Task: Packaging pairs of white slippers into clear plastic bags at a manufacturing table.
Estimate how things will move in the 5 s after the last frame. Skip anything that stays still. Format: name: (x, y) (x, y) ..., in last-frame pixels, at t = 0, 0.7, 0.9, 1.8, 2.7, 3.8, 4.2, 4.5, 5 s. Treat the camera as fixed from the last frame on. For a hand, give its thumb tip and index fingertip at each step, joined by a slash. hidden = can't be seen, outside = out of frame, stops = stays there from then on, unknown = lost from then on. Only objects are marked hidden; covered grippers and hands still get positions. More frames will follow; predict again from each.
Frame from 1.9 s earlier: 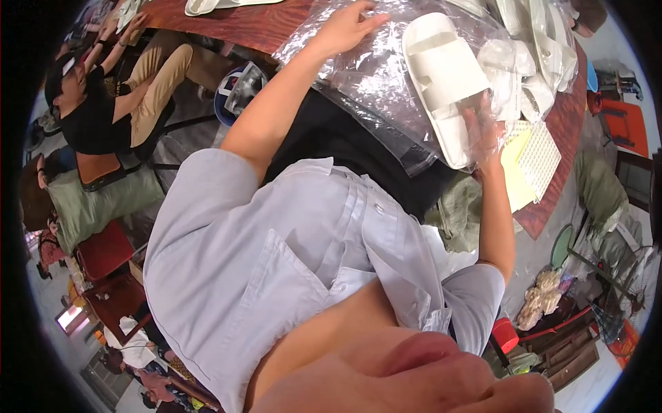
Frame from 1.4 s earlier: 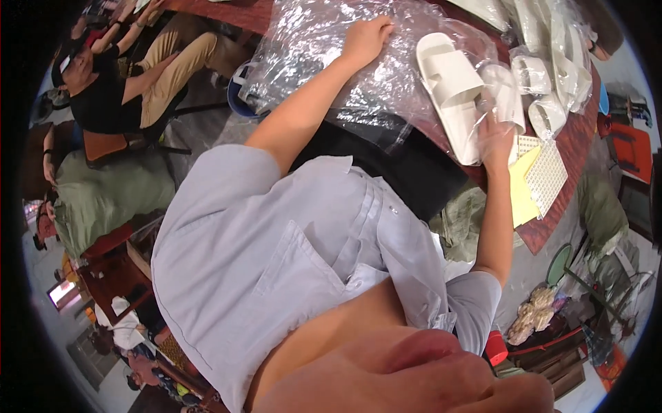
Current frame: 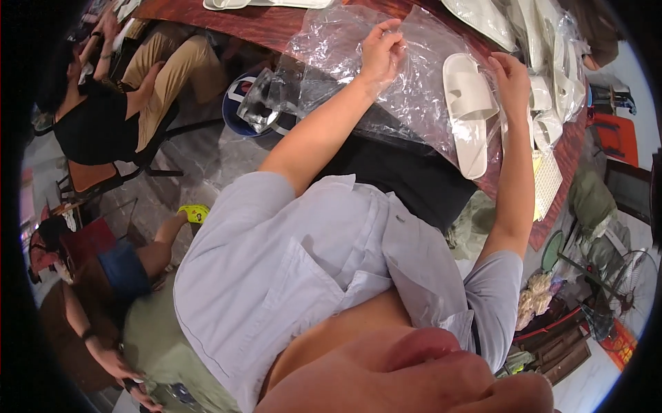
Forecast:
white slipper: (469, 112) (474, 110) (482, 114) (456, 111) (456, 108) (480, 126) (554, 147) (541, 75) (536, 100)
white slipper: hidden hidden hidden (516, 121) (511, 141) (536, 141) (587, 171) (570, 103) (548, 135)
clear plastic bag: (440, 83) (430, 81) (441, 86) (421, 83) (428, 101) (429, 95) (444, 98) (360, 79) (353, 85)
left hand: (399, 35)/(397, 24) (304, 40)/(269, 17) (328, 44)/(298, 15) (400, 14)/(393, 42) (378, 39)/(369, 36) (376, 43)/(383, 27) (377, 43)/(390, 28) (377, 46)/(385, 37) (380, 41)/(381, 31)
right hand: (490, 60)/(492, 56) (465, 55)/(465, 35) (450, 32)/(453, 23) (412, 22)/(420, 20) (524, 165)/(526, 160) (507, 149)/(509, 141) (568, 163)/(572, 161) (552, 96)/(558, 88) (391, 159)/outside

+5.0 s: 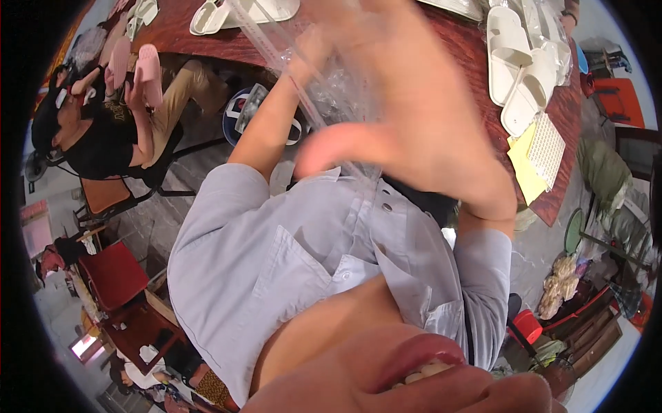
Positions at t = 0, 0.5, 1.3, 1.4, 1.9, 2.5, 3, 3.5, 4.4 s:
white slipper: (531, 93) (531, 93) (531, 93) (531, 93) (531, 93) (531, 93) (531, 93) (531, 93) (536, 80)
clear plastic bag: (326, 88) (371, 76) (381, 89) (387, 88) (386, 101) (382, 86) (394, 88) (398, 94) (398, 86)
left hand: (342, 41)/(342, 32) (309, 47)/(309, 27) (312, 45)/(308, 30) (325, 43)/(322, 30) (374, 73)/(385, 39) (387, 113)/(400, 86) (391, 112)/(409, 82) (401, 93)/(428, 85) (437, 105)/(451, 87)
right hand: (293, 130)/outside (424, 95)/(441, 55) (443, 105)/(440, 99) (458, 103)/(454, 99) (445, 114)/(448, 113) (472, 143)/(471, 124) (410, 95)/(432, 67) unknown

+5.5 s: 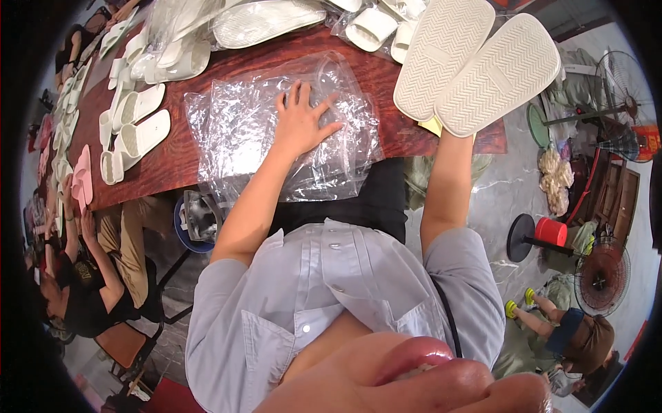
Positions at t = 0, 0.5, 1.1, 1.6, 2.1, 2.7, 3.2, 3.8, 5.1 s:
white slipper: (499, 74) (393, 5) (359, 19) (359, 29) (350, 29) outside outside outside hidden
white slipper: (442, 54) (458, 19) (409, 13) (405, 11) (392, 4) outside outside outside hidden
left hand: (336, 125)/(337, 96) (338, 127)/(335, 97) (340, 130)/(339, 100) (339, 135)/(339, 103) (332, 140)/(335, 106) (334, 141)/(336, 109) (337, 146)/(340, 110) (337, 145)/(341, 109) (348, 107)/(342, 81)
right hand: (478, 64)/(469, 46) (407, 22)/(418, 7) (383, 18)/(378, 16) (385, 32)/(376, 31) (364, 33)/(367, 27) outside outside outside (353, 96)/(374, 66)

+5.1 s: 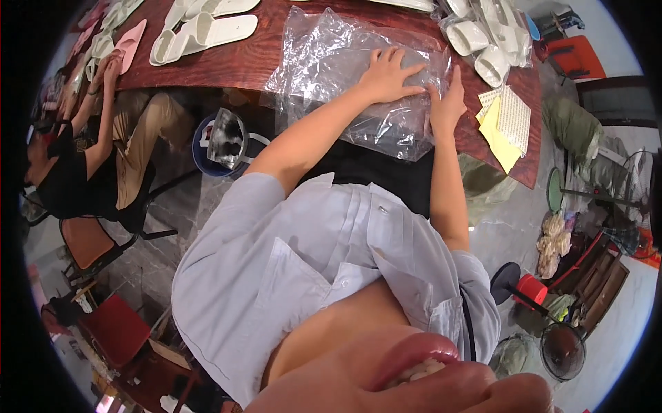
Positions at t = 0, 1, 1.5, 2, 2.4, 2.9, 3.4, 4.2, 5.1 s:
clear plastic bag: (364, 88) (370, 67) (369, 71) (369, 71) (369, 71) (369, 71) (369, 71) (369, 71) hidden
white slipper: hidden hidden (506, 12) (506, 12) (506, 12) (487, 16) (498, 12) (431, 21) (369, 96)
white slipper: hidden hidden (527, 30) (527, 30) (527, 30) (515, 39) (515, 36) (493, 28) (395, 53)
clear plastic bag: hidden hidden (518, 22) (518, 22) (518, 22) (503, 27) (505, 22) (466, 36) (392, 78)
left hand: (421, 92)/(424, 68) (427, 94)/(433, 71) (422, 109)/(430, 86) (425, 105)/(435, 83) (434, 110)/(444, 85) (413, 111)/(427, 87) (414, 110)/(426, 86) (416, 107)/(421, 86) (413, 78)/(439, 82)
right hand: (428, 85)/(456, 68) (436, 64)/(459, 52) (448, 54)/(445, 16) (374, 124)/(348, 80) (395, 63)/(384, 33) (476, 34)/(495, 27) (499, 41)/(507, 36) (513, 26)/(508, 14) (449, 16)/(432, 6)

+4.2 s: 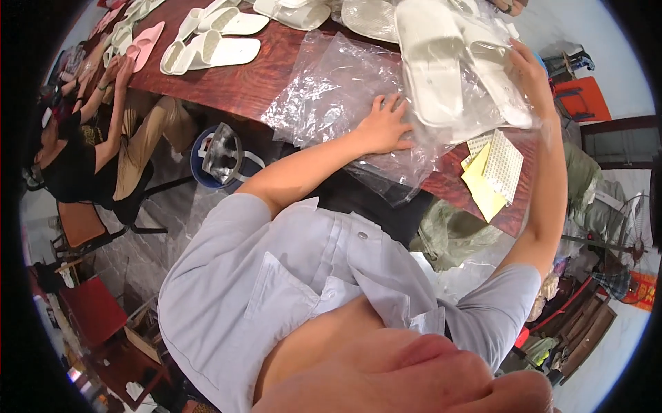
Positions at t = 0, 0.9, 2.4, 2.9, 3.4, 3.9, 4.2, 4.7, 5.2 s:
white slipper: (431, 60) (356, 134) (346, 127) (360, 128) (357, 142) (369, 154) (371, 155) (436, 151) (248, 213)
white slipper: (494, 70) (388, 93) (371, 87) (395, 76) (389, 101) (408, 114) (416, 116) (487, 148) hidden
clear plastic bag: (465, 77) (380, 118) (374, 111) (375, 112) (370, 121) (388, 130) (385, 130) (366, 123) (380, 68)
left hand: (407, 147)/(414, 126) (403, 119)/(429, 124) (429, 192)/(449, 180) (377, 74)/(380, 57) (328, 57)/(321, 61) (329, 68)/(326, 38) (386, 114)/(391, 89) (380, 116)/(389, 95) (376, 107)/(379, 92)
right hand: (515, 68)/(510, 55) (448, 56)/(432, 45) (355, 118)/(354, 109) (380, 108)/(375, 105) (385, 138)/(380, 133) (393, 150)/(388, 144) (394, 147)/(394, 144) (469, 170)/(467, 169) (336, 186)/(317, 173)

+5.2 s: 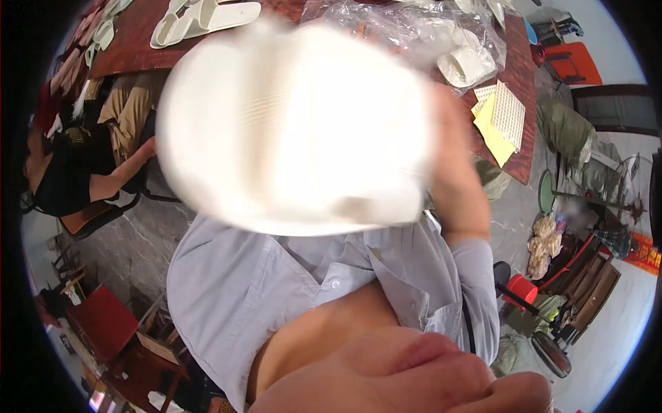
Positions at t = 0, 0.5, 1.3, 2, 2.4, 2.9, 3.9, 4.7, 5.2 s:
white slipper: (295, 134) (273, 25) (385, 73) (378, 79) (384, 78) (395, 87) stops
white slipper: hidden hidden (432, 56) (427, 64) (427, 64) (427, 64) (436, 75) (427, 60) (427, 63)
clear plastic bag: (388, 26) (403, 46) (362, 74) stops
left hand: (381, 66)/(383, 52) (389, 51)/(381, 31) (351, 18)/(356, 12) (347, 35)/(353, 30) (368, 37)/(374, 26) (402, 78)/(415, 49) (414, 73)/(433, 53) (411, 73)/(429, 51) (411, 77)/(428, 53)
right hand: (383, 111)/(360, 100) (300, 5)/outside (411, 70)/(405, 59) (405, 111)/(405, 92) (407, 115)/(407, 97) (462, 64)/(471, 46) (460, 116)/(460, 109) (450, 95)/(451, 91) (444, 97)/(449, 95)

